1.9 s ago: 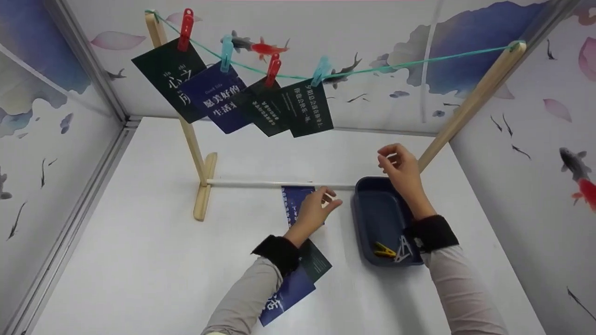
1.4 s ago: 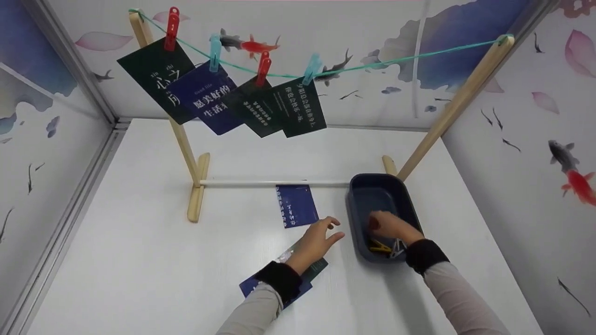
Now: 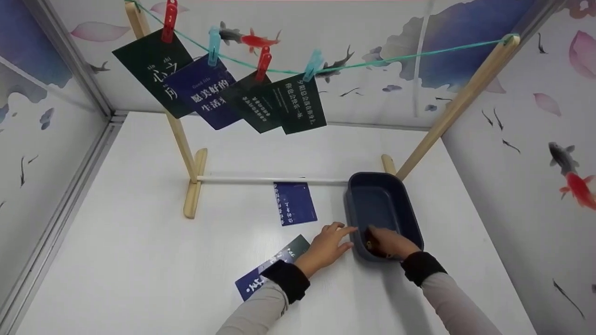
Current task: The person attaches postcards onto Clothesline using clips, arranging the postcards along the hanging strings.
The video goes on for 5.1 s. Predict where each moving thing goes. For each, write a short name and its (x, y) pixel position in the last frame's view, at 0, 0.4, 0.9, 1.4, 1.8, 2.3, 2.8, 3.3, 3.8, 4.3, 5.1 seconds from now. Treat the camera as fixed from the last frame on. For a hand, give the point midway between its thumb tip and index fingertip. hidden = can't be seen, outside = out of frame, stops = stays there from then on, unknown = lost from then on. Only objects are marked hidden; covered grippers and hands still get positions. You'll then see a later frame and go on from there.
blue postcard with small white text: (295, 203) (294, 204) (293, 217) (292, 228) (291, 228) (274, 216) (306, 203) (324, 182) (343, 121) (344, 108) hidden
yellow clothespin: (370, 245) (370, 236) (370, 226) (345, 218) (330, 215) (339, 203) (348, 172) (373, 106) (375, 61) (362, 55) hidden
left hand: (356, 235) (321, 231) (316, 247) (302, 237) (288, 232) (268, 217) (292, 185) (320, 147) (328, 104) (328, 95) unknown
right hand: (373, 237) (373, 237) (371, 224) (345, 219) (332, 214) (336, 203) (350, 167) (375, 100) (378, 56) (365, 46) unknown

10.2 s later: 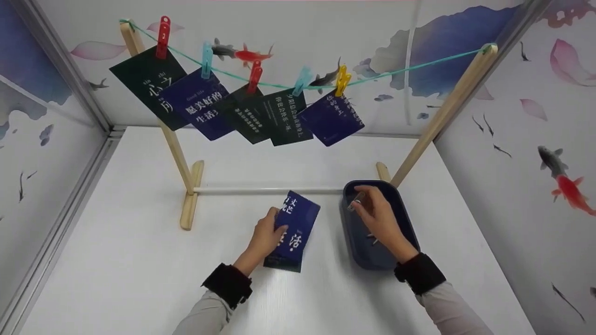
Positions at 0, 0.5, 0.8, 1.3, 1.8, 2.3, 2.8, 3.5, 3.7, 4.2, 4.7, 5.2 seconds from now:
blue postcard with large white characters: (294, 226) (331, 169) (360, 146) (378, 114) (380, 112) stops
dark green postcard: (284, 262) (284, 262) (284, 262) (284, 262) (284, 262) (284, 262) (284, 262) (284, 262) (284, 262) (284, 262) (284, 262) (283, 245)
gray clothespin: (356, 202) (388, 158) (407, 110) (406, 65) (403, 66) (401, 70) (394, 71) stops
gray clothespin: (372, 237) (372, 237) (372, 237) (372, 237) (372, 237) (372, 237) (372, 237) (372, 237) (372, 237) (369, 230) (366, 223) (363, 216)
left hand: (290, 220) (322, 177) (349, 153) (364, 120) (365, 118) (369, 124) (360, 160) (379, 248) (384, 271) (383, 267) (353, 258) (291, 239)
right hand: (358, 197) (395, 150) (417, 103) (419, 56) (412, 54) (407, 55) (415, 64) (367, 197) (369, 222) (367, 230) (366, 229) (363, 217)

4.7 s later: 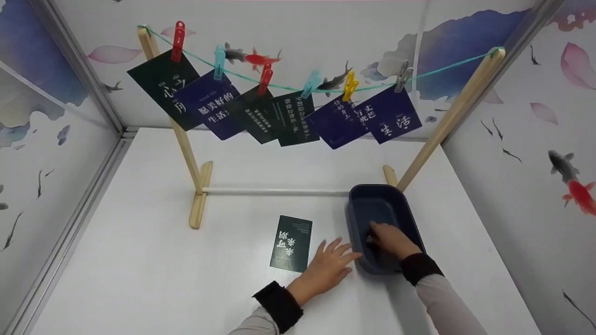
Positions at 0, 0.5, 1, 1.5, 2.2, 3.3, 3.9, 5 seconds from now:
dark green postcard: (292, 244) (290, 245) (291, 244) (323, 217) (389, 162) (416, 169) (439, 114) (444, 100)
gray clothespin: (374, 225) (369, 219) (362, 219) (398, 207) (420, 133) (475, 98) (471, 63) (456, 66)
left hand: (358, 261) (297, 240) (293, 233) unknown
right hand: (372, 232) (369, 220) (367, 216) (403, 200) (431, 128) (481, 85) (474, 56) (455, 58)

